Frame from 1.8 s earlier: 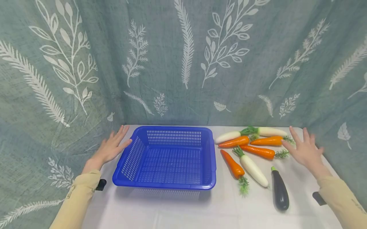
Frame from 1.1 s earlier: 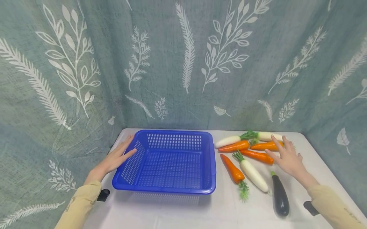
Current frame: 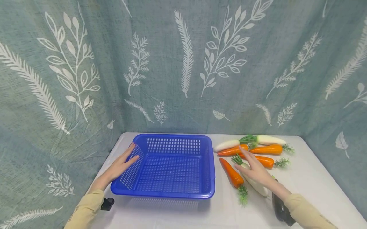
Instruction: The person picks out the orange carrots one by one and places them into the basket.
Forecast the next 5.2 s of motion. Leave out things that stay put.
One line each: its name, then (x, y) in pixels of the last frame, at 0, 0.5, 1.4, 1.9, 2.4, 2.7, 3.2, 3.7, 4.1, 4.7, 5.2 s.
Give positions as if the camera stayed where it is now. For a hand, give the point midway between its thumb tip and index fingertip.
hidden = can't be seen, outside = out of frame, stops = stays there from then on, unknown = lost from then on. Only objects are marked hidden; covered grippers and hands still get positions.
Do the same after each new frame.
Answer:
orange carrot with green leaves: (232, 174) (232, 174) (230, 172) (230, 171) (230, 172) (230, 170) (232, 166) (233, 153) (229, 153) (219, 150) (207, 147)
right hand: (229, 154) (221, 162) (216, 169) (217, 169) (217, 170) (217, 167) (219, 160) (222, 148) (220, 147) (211, 143) (199, 141)

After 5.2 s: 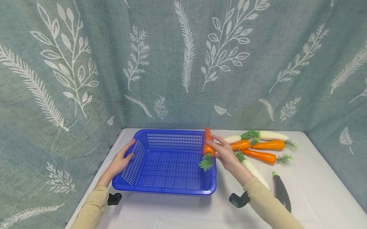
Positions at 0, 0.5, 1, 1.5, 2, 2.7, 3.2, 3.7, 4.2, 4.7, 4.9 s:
orange carrot with green leaves: (208, 144) (194, 147) (185, 152) (178, 156) (172, 160) (170, 165) (170, 165) (161, 164) stops
right hand: (201, 138) (186, 140) (178, 145) (170, 148) (164, 154) (163, 159) (162, 165) (156, 167) stops

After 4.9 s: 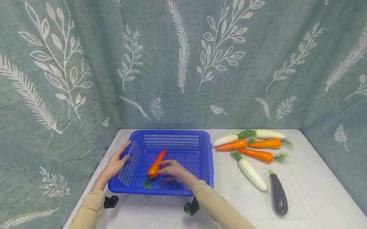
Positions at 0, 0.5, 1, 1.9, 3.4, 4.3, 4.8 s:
right hand: (152, 167) (152, 166) (153, 165) (153, 164) (193, 146) (241, 142) (259, 146)

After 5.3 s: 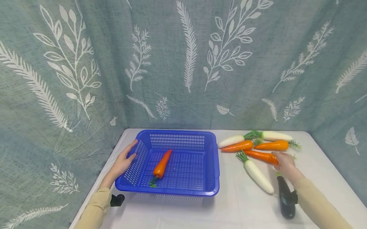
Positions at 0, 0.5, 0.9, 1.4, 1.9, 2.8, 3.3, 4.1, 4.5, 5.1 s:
orange carrot with green leaves: (264, 156) (264, 156) (264, 156) (263, 157) (264, 157) (265, 151) (265, 149) (258, 146) (251, 146) (240, 145)

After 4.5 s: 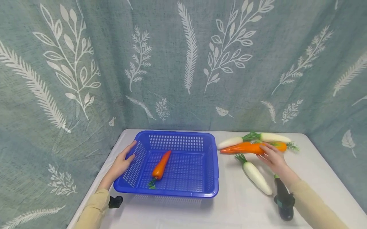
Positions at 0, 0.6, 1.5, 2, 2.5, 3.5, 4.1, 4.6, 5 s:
orange carrot with green leaves: (250, 148) (239, 147) (220, 150) (209, 153) (200, 156) (186, 161) (179, 164) (174, 167) (173, 170)
right hand: (250, 142) (241, 140) (221, 140) (212, 142) (202, 144) (188, 148) (181, 151) (174, 154) (173, 155)

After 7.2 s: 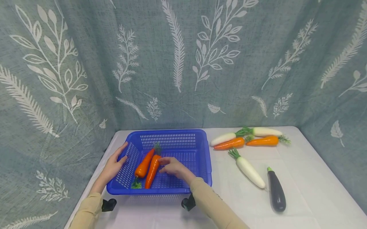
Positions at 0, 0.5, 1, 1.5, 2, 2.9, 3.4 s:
right hand: (153, 166) (153, 165) (153, 166) (154, 163) (153, 161) (160, 157) (165, 155)

